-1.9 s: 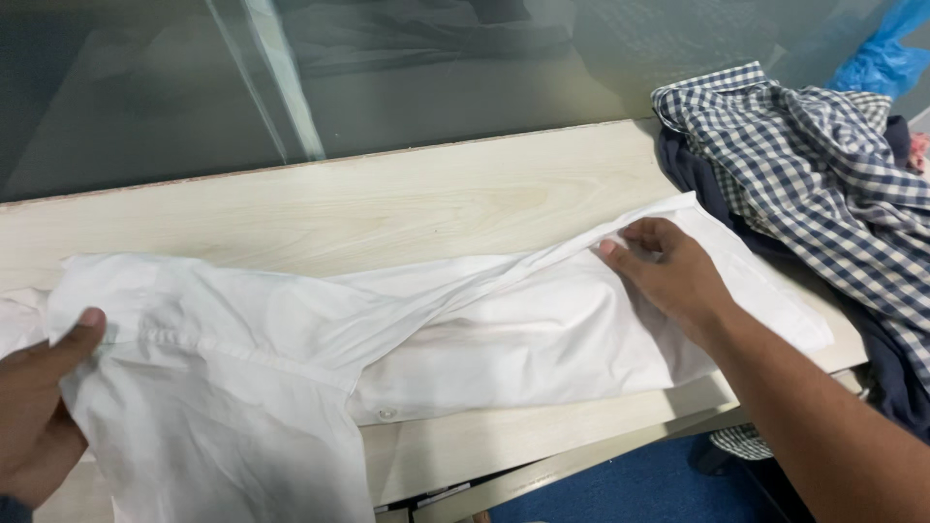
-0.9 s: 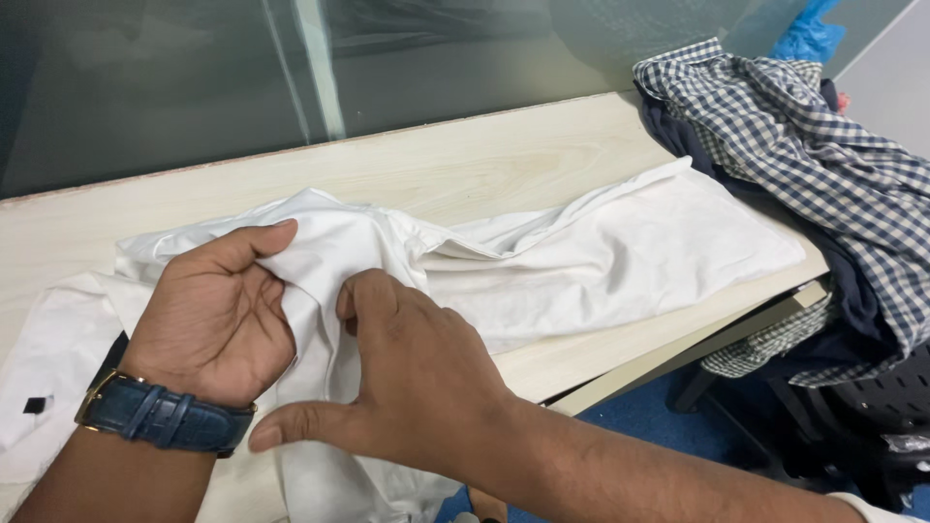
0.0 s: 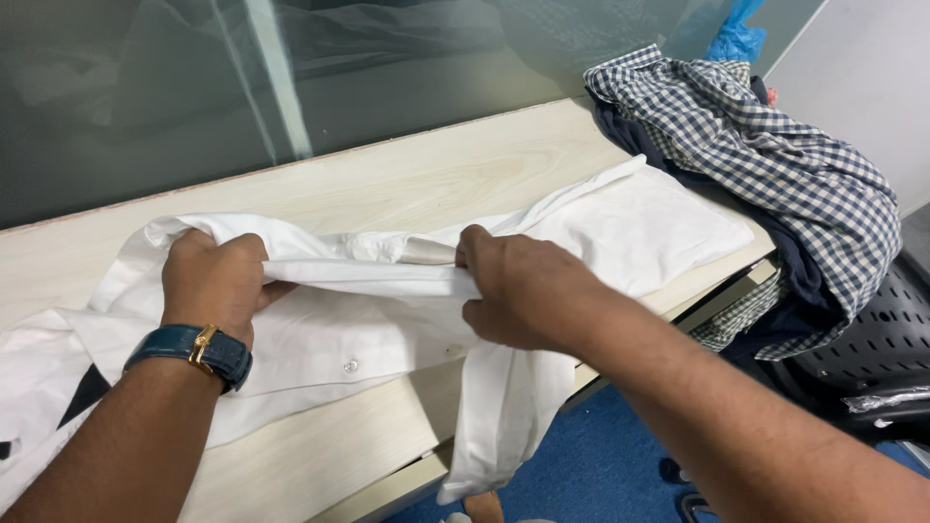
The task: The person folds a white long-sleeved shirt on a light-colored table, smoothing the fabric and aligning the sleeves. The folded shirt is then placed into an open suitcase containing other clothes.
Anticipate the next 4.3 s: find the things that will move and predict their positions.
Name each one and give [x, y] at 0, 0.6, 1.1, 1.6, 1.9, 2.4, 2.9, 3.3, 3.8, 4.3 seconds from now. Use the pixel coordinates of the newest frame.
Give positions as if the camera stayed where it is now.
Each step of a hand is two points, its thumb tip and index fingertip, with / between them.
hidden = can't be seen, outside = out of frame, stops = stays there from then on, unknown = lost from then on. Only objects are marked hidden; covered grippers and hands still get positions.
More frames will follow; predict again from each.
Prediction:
white long-sleeved shirt: [392, 312] [446, 283] [455, 256] [457, 277] [460, 267] [454, 265] [456, 255] [452, 265] [453, 276] [461, 256]
left hand: [257, 253]/[260, 239] [265, 240]/[260, 232] [400, 220]/[310, 215] [409, 265]/[327, 267] [400, 251]/[310, 240] [396, 237]/[296, 215] [396, 250]/[266, 189] [367, 255]/[300, 206] [340, 258]/[284, 241] [209, 227]/[205, 269]
right hand: [481, 311]/[475, 264] [601, 195]/[597, 215] [590, 209]/[565, 219] [643, 214]/[636, 202] [635, 150]/[622, 157] [596, 206]/[577, 153] [579, 179]/[586, 173] [593, 139]/[603, 143] [591, 190]/[605, 162] [643, 144]/[644, 157]

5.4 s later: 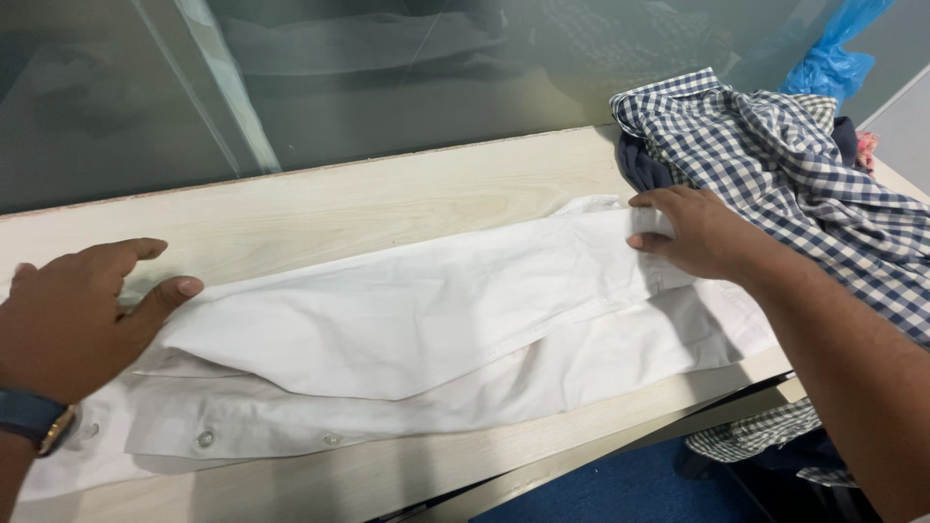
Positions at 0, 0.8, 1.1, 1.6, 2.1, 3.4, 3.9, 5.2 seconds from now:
white long-sleeved shirt: [407, 334] [398, 336] [397, 331] [393, 329] [393, 338] [325, 323] [341, 327] [393, 342]
left hand: [200, 282]/[147, 254] [307, 379]/[305, 304] [223, 356]/[261, 325] [314, 384]/[288, 305] [354, 368]/[318, 305] [502, 343]/[467, 274] [514, 340]/[477, 268] [377, 385]/[324, 322]
right hand: [629, 244]/[636, 203] [601, 297]/[595, 243] [671, 252]/[637, 215] [655, 328]/[613, 254] [661, 313]/[637, 266] [687, 330]/[733, 372] [663, 298]/[741, 338] [649, 243]/[674, 238]

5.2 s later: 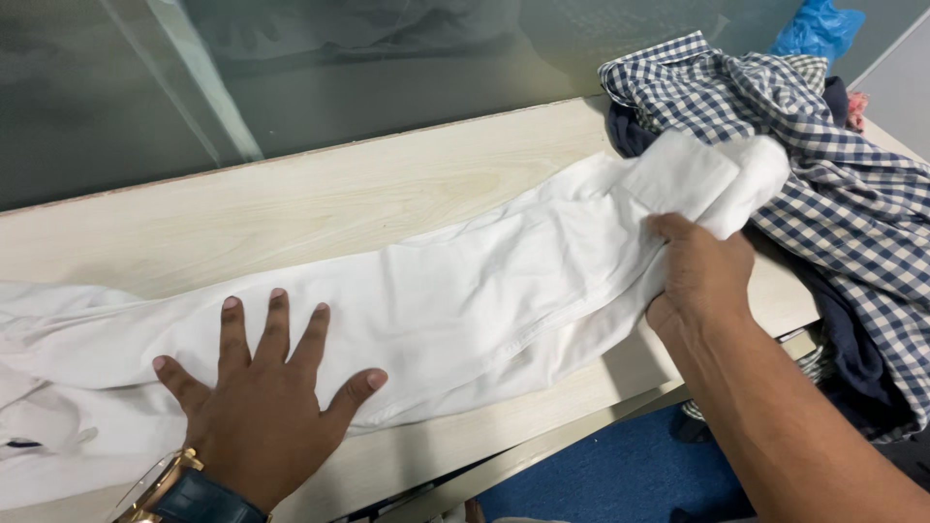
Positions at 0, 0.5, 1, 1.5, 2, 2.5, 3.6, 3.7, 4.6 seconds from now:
white long-sleeved shirt: [392, 327] [292, 327] [287, 349] [269, 353] [273, 350] [272, 348] [265, 352] [265, 355] [237, 342]
left hand: [379, 370]/[322, 309] [302, 357]/[296, 348] [302, 413]/[282, 308] [351, 470]/[307, 332] [296, 418]/[261, 334] [246, 401]/[192, 347] [190, 447]/[36, 415] [188, 437]/[32, 414] [47, 385]/[29, 378]
right hand: [649, 219]/[673, 213] [359, 418]/[318, 348] [382, 470]/[330, 392] [457, 378]/[461, 367] [469, 360]/[577, 371] [468, 336]/[497, 364] [455, 343]/[496, 349] [458, 340]/[542, 346] [448, 279]/[467, 272]

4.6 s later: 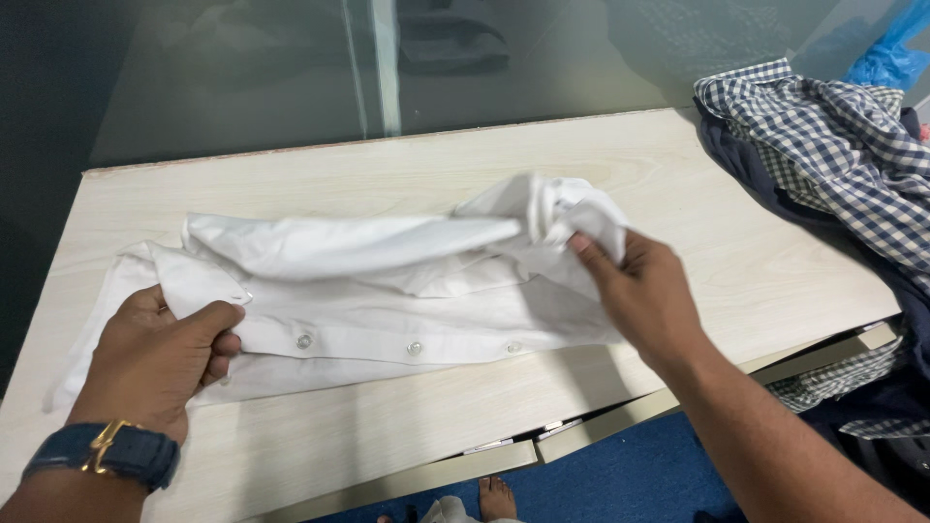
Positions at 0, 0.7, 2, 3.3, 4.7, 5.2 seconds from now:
white long-sleeved shirt: [392, 291] [460, 307] [468, 403] [417, 395] [463, 316] [485, 321]
left hand: [236, 312]/[211, 308] [131, 443]/[128, 439] outside [315, 514]/outside [274, 192]/[246, 153] [345, 267]/[293, 235]
right hand: [580, 248]/[580, 249] [811, 153]/[817, 179] [813, 137]/[786, 115] [660, 408]/[678, 367] [583, 237]/[575, 197] [687, 218]/[683, 214]

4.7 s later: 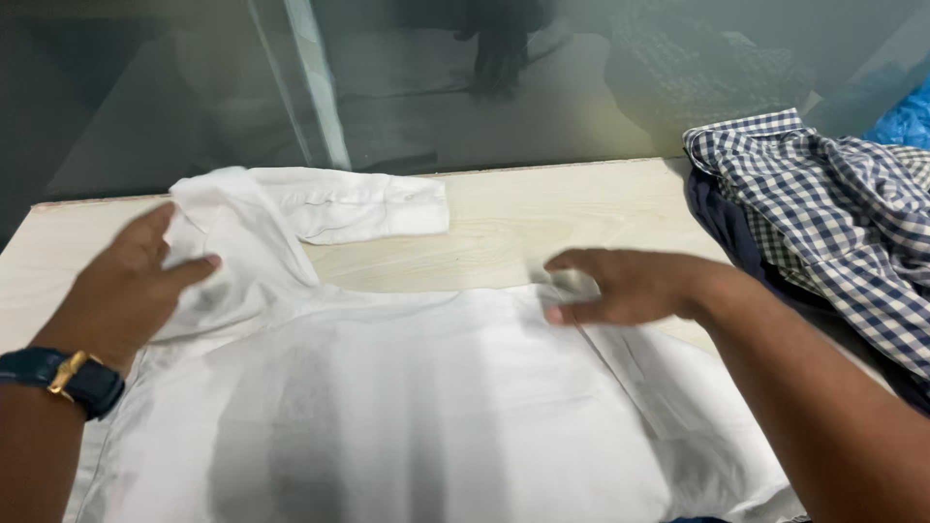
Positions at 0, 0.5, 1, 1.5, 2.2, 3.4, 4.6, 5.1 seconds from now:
white long-sleeved shirt: [407, 400] [439, 400] [444, 407] [449, 400] [436, 371] [454, 425] [434, 397] [440, 376]
left hand: [206, 253]/[188, 207] [291, 329]/[247, 287] [288, 317]/[236, 275] [292, 325]/[290, 291] [93, 262]/[78, 247] [201, 454]/[106, 473] [106, 347]/[83, 358] [117, 308]/[80, 310]
right hand: [549, 319]/[553, 261] [686, 292]/[683, 284] [656, 229]/[639, 202] [635, 215]/[631, 210] [621, 186]/[649, 152] [725, 353]/[734, 331] [760, 160]/[819, 156] [663, 220]/[745, 194]

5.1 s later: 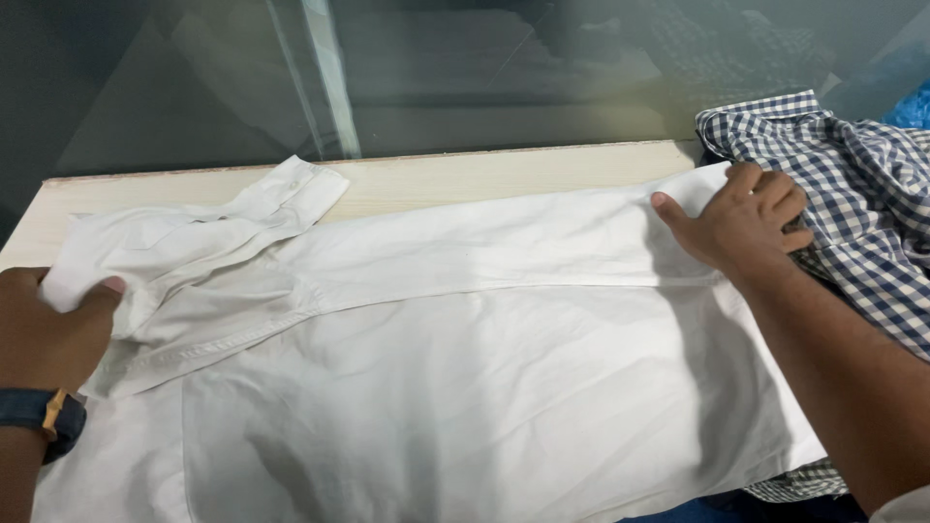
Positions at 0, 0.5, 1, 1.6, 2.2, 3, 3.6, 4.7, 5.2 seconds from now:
white long-sleeved shirt: [429, 356] [416, 385] [371, 409] [344, 398] [331, 401] [366, 403] [371, 399] [410, 380] [419, 360]
left hand: [109, 284]/[72, 285] [92, 335]/[43, 338] [151, 353]/[186, 375] [124, 316]/[142, 331] [96, 268]/[141, 299] [112, 314]/[129, 319] [157, 324]/[146, 343] [137, 295]/[127, 317] [134, 304]/[22, 310]
right hand: [655, 206]/[739, 180] [406, 210]/[427, 228] [216, 265]/[316, 223] [228, 221]/[235, 195] [520, 300]/[485, 249] [696, 258]/[660, 242] [724, 289]/[631, 272] [682, 311]/[705, 276] [693, 219]/[700, 193]

